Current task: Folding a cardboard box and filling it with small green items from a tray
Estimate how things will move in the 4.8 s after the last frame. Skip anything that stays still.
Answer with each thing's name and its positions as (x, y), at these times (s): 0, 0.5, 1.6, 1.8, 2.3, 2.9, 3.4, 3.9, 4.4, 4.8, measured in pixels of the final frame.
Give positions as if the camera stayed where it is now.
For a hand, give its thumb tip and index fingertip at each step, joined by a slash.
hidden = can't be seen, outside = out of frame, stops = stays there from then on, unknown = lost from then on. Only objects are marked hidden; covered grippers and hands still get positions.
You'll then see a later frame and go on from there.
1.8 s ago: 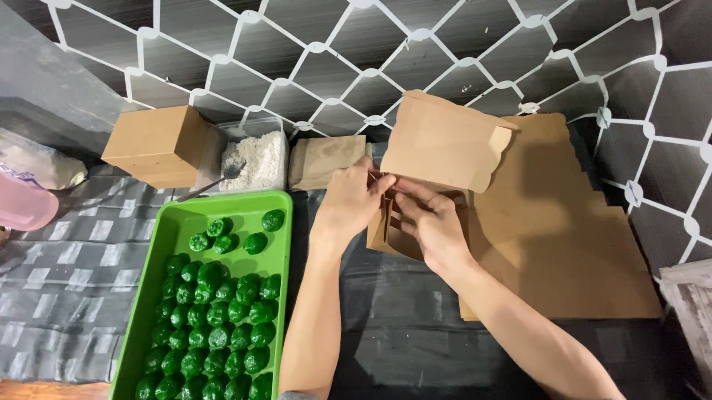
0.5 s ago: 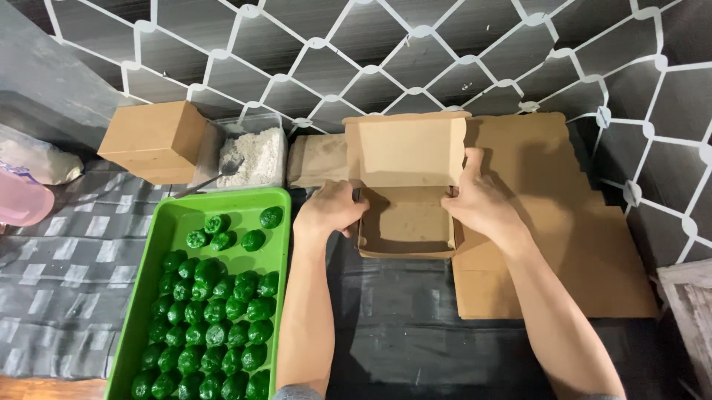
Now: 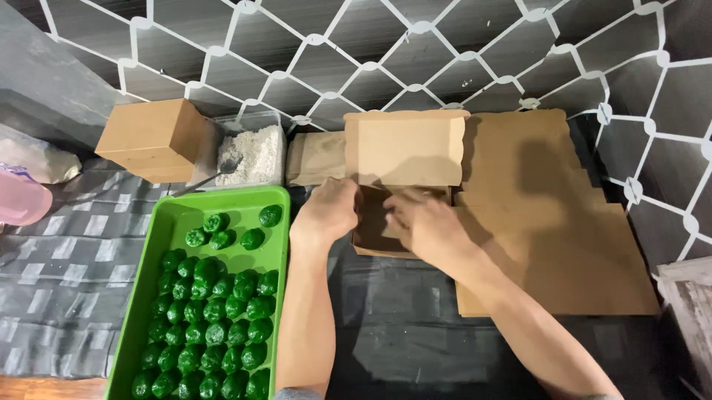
brown cardboard box with hinged lid: (404, 188) (401, 190) (401, 192) (402, 188) (405, 181) (408, 189) (415, 200) (413, 199) (411, 202) (408, 205)
left hand: (346, 213)/(346, 212) (351, 223)/(355, 217) (353, 205)/(346, 201) (356, 174)/(328, 161) (345, 146)/(344, 138) (366, 149)/(372, 140) (387, 159)/(397, 157) (392, 162)/(402, 158) (395, 170)/(405, 163) (395, 175)/(403, 165)
right hand: (389, 218)/(387, 210) (387, 238)/(389, 231) (385, 223)/(371, 221) (442, 174)/(431, 169) (467, 161)/(484, 108) (420, 176)/(411, 149) (424, 174)/(411, 170) (423, 173)/(421, 172) (417, 175)/(420, 173) (417, 177)/(418, 177)

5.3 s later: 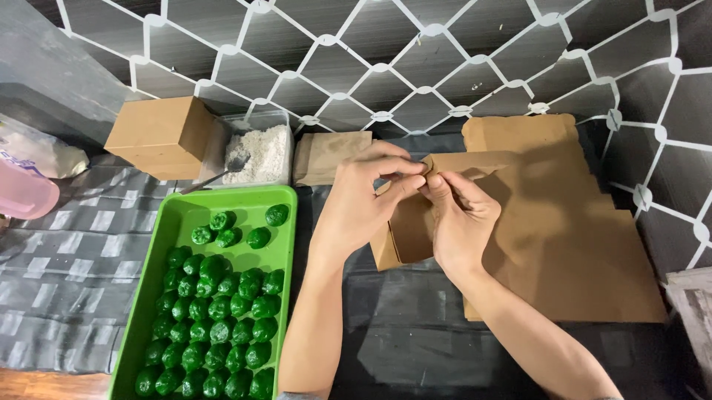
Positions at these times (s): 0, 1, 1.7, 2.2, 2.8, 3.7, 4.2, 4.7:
brown cardboard box with hinged lid: (421, 206) (425, 204) (421, 203) (427, 200) (425, 200) (419, 193) (416, 203) (408, 194)
left hand: (420, 178)/(424, 169) (430, 170)/(438, 172) (420, 163)/(427, 162) (428, 176)/(432, 167) (427, 177)/(434, 164) (372, 162)/(370, 131) (449, 161)/(453, 156) (435, 168)/(449, 146)
right hand: (435, 177)/(438, 171) (444, 176)/(449, 167) (430, 176)/(434, 163) (435, 180)/(436, 171) (431, 174)/(423, 169) (493, 167)/(486, 143) (460, 167)/(458, 160) (458, 161)/(461, 159)

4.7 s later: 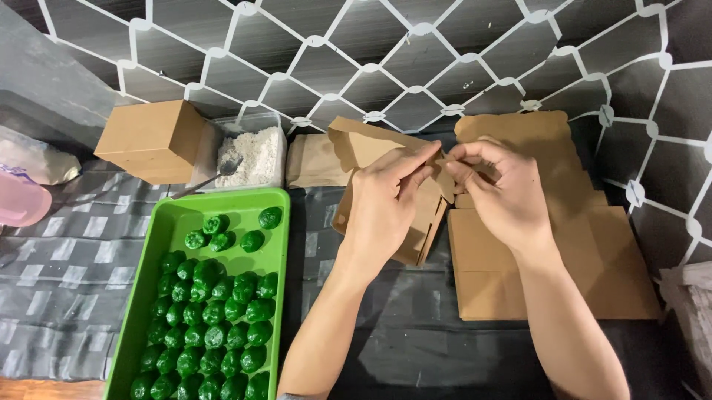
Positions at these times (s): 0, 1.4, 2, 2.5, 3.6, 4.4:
brown paper liner sheet: (317, 159) (317, 159) (317, 159) (317, 159) (316, 155) (327, 132)
left hand: (424, 168)/(437, 146) (424, 166)/(439, 152) (422, 164)/(426, 140) (354, 164)/(336, 125) (344, 164)/(331, 157) (319, 143)/(316, 144)
right hand: (447, 160)/(451, 159) (435, 172)/(439, 166) (436, 166)/(439, 158) (464, 158)/(449, 128) (451, 159)/(447, 119) (467, 138)/(489, 106)

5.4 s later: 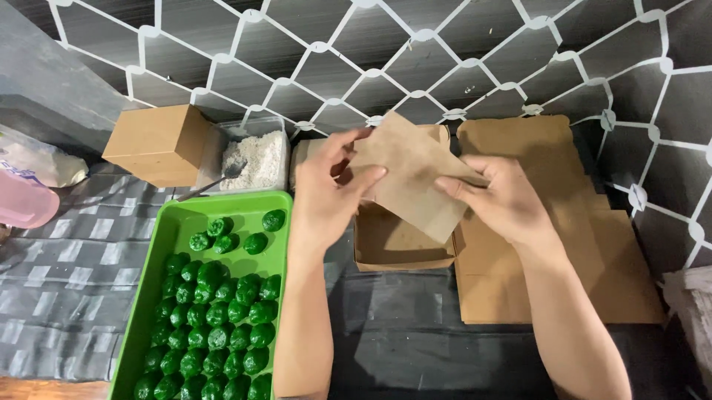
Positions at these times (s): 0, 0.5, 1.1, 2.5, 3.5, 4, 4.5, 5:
brown paper liner sheet: (414, 176) (412, 218) (395, 231) (391, 231) (398, 228) (400, 244) stops
left hand: (381, 167)/(363, 129) (346, 181)/(334, 173) (338, 213)/(344, 206) (350, 217)/(350, 199) (349, 223)/(352, 204) (354, 176)/(352, 154) (292, 134)/(292, 134) (220, 237)/(217, 218)
right hand: (451, 182)/(443, 179) (452, 201)/(439, 171) (426, 223)/(413, 186) (392, 222)/(400, 231) (360, 262)/(374, 255) (423, 199)/(422, 179) (447, 206)/(435, 181) (464, 216)/(448, 185)

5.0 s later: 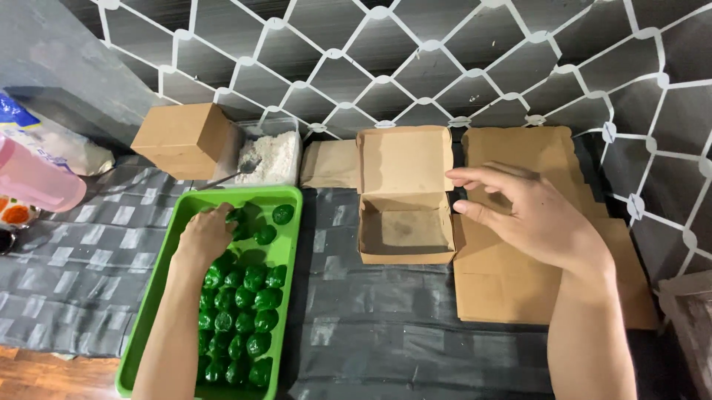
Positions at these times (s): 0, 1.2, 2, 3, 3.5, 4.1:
small glossy green ball: (236, 216) (267, 206) (385, 214) (373, 222) (372, 220) (368, 217)
left hand: (232, 227)/(230, 208) (257, 206)/(264, 201) (338, 215)/(352, 227) (363, 239)/(357, 231) (365, 237)/(359, 230) (336, 256)/(343, 224)
right hand: (457, 206)/(445, 179) (412, 224)/(404, 198) (387, 221)/(372, 203) (393, 236)/(395, 233) (383, 238)/(384, 236) (384, 214)/(375, 215)

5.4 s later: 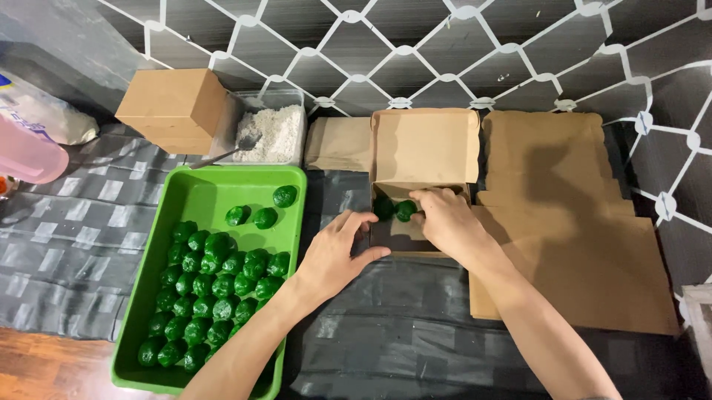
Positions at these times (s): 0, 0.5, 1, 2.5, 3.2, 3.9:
small glossy green ball: (238, 214) (238, 214) (238, 214) (377, 228) (426, 188) (413, 208)
small glossy green ball: (265, 218) (265, 218) (265, 218) (265, 218) (267, 218) (331, 208)
left hand: (385, 252)/(375, 222) (386, 250)/(377, 222) (311, 204)/(313, 198) (372, 245)/(372, 221) (260, 234)/(261, 213) (332, 223)/(329, 202)
right hand: (416, 217)/(416, 205) (415, 218)/(419, 205) (412, 213)/(415, 204) (380, 240)/(367, 199) (430, 191)/(404, 171) (409, 218)/(390, 207)

